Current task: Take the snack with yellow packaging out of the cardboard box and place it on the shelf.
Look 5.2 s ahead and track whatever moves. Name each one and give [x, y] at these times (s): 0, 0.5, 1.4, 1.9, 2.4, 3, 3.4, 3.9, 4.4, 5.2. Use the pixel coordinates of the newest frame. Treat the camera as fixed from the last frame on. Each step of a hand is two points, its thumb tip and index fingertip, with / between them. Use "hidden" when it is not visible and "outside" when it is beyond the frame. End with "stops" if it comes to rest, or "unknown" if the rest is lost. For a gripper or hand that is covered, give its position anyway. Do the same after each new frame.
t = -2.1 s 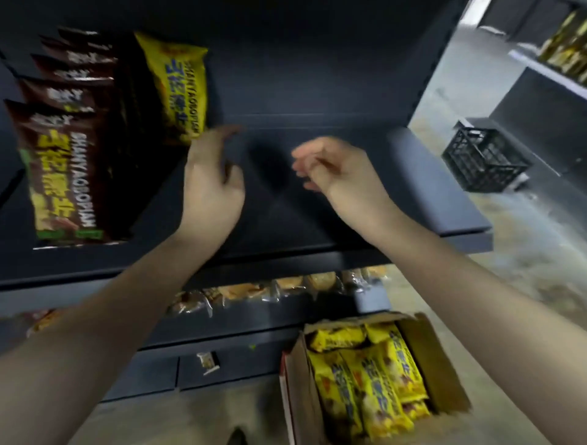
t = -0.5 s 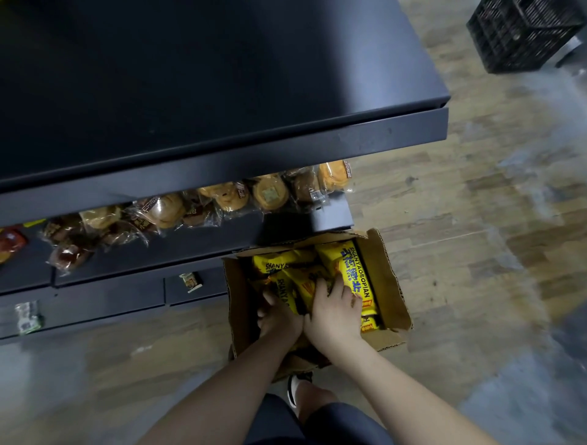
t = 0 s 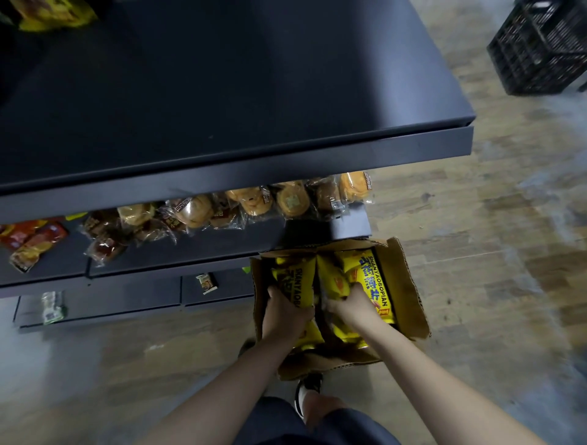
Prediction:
yellow snack bag: [298, 295] [291, 280] [35, 73] outside outside outside outside outside stops
yellow snack bag: [338, 295] [356, 286] [131, 49] outside outside outside outside outside outside outside
left hand: [311, 307]/[281, 291] [298, 298]/[264, 256] [41, 83]/outside outside outside outside outside outside outside outside
right hand: [323, 300]/[348, 289] [343, 298]/[348, 288] [100, 54]/outside outside outside outside outside outside outside [8, 7]/outside

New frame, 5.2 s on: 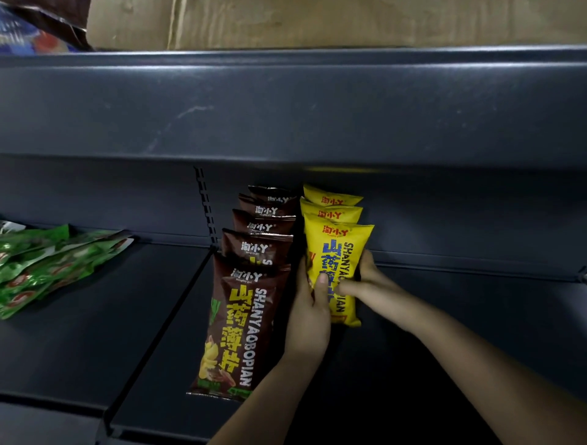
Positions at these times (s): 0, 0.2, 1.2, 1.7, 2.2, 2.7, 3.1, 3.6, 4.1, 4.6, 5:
yellow snack bag: [335, 269] [334, 268] [325, 260] stops
left hand: [323, 271]/[310, 249] [317, 273]/[308, 251] [463, 422]/[467, 351] outside outside outside outside outside outside outside outside/[389, 388]
right hand: [330, 285]/[340, 246] [325, 286]/[330, 252] [506, 407]/[477, 397] outside outside outside outside outside outside outside outside

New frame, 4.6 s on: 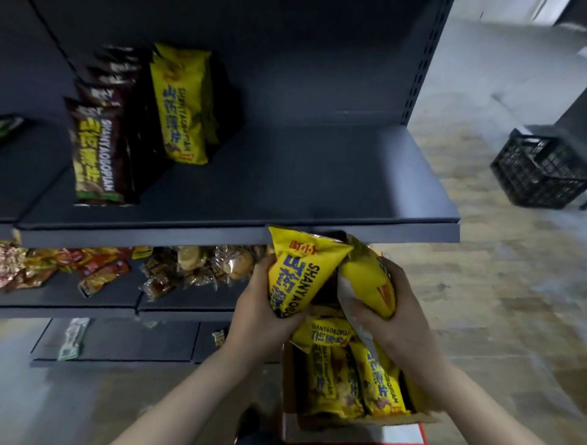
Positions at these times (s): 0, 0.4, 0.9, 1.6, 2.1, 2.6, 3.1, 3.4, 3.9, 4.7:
yellow snack bag: [301, 280] [189, 168] [170, 132] [158, 115] [135, 104] [71, 49] stops
yellow snack bag: [367, 292] [290, 196] [233, 136] [231, 142] [229, 142] [173, 132] [180, 135] [176, 130] [176, 133] [174, 145]
left hand: [310, 310]/[282, 256] [220, 191]/[175, 157] [190, 150]/[148, 130] [206, 163]/[183, 112] [200, 145]/[180, 99] [164, 130]/[163, 118] [154, 118]/[154, 112] [184, 130]/[150, 107] [176, 135]/[150, 119] [125, 153]/[91, 141]
right hand: [350, 304]/[369, 259] [269, 200]/[292, 154] [215, 125]/[241, 103] [212, 134]/[239, 122] [208, 134]/[237, 119] [161, 157]/[191, 110] [157, 174]/[193, 113] [159, 150]/[192, 103] [151, 163]/[183, 114] [144, 165]/[178, 118]

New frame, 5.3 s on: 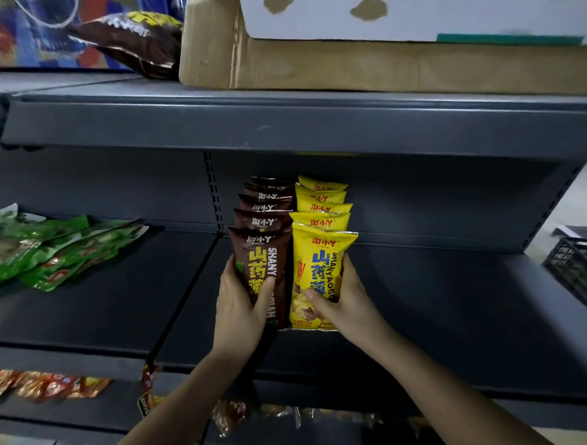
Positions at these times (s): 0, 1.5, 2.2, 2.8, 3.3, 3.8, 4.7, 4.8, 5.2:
yellow snack bag: hidden outside outside outside outside outside outside outside [470, 286]
yellow snack bag: hidden outside outside outside outside outside outside outside [500, 301]
left hand: [275, 279]/[240, 253] outside outside outside outside outside [528, 424]/[497, 381] [504, 394]/[462, 346] [437, 286]/[383, 263]
right hand: [302, 289]/[325, 249] outside outside outside outside outside outside outside [483, 288]/[501, 263]

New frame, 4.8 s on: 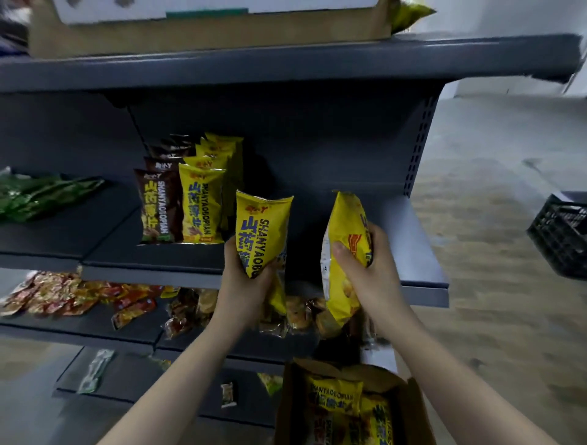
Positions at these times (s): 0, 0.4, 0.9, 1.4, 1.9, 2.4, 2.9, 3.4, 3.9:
yellow snack bag: [262, 246] [248, 190] [247, 163] [252, 158] [247, 153] [228, 131] stops
yellow snack bag: [346, 257] [312, 214] [302, 185] [301, 188] [301, 190] [301, 185] [264, 175] stops
left hand: [274, 262]/[251, 233] [274, 205]/[249, 193] [267, 178]/[248, 168] [281, 186]/[253, 175] [279, 186]/[267, 151] [270, 182]/[268, 168] [266, 192]/[241, 171] [268, 192]/[242, 169] [272, 199]/[245, 175]
right hand: [335, 243]/[353, 220] [302, 204]/[324, 187] [287, 179]/[316, 167] [288, 185]/[311, 169] [288, 185]/[311, 171] [280, 181]/[311, 173] [262, 191]/[264, 178] [261, 184]/[265, 186] [278, 191]/[275, 191]

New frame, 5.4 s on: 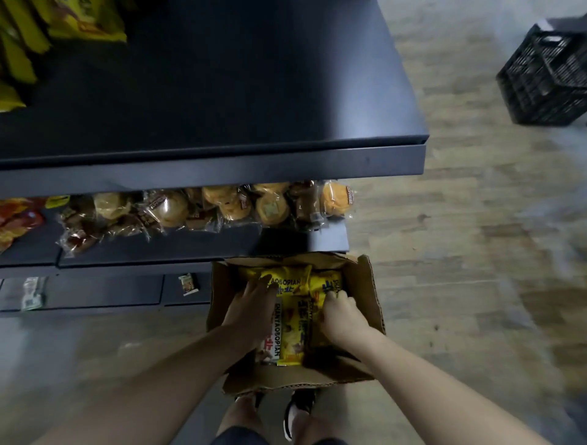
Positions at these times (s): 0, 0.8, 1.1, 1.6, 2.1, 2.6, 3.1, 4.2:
yellow snack bag: [284, 283] [282, 288] [280, 317] [276, 297] [275, 299] [271, 298] [179, 269] outside
yellow snack bag: [326, 298] [325, 312] [333, 309] [321, 317] [320, 313] [324, 310] [297, 282] outside
left hand: [268, 307]/[279, 277] [268, 296]/[278, 264] [262, 312]/[280, 300] [304, 315]/[285, 287] [287, 317]/[270, 274] [273, 320]/[251, 281] [184, 321]/[129, 247] [91, 47]/outside
right hand: [325, 312]/[330, 298] [313, 311]/[340, 285] [323, 299]/[334, 292] [308, 321]/[336, 297] [307, 313]/[330, 295] [314, 309]/[323, 283] [262, 278]/[285, 209] outside

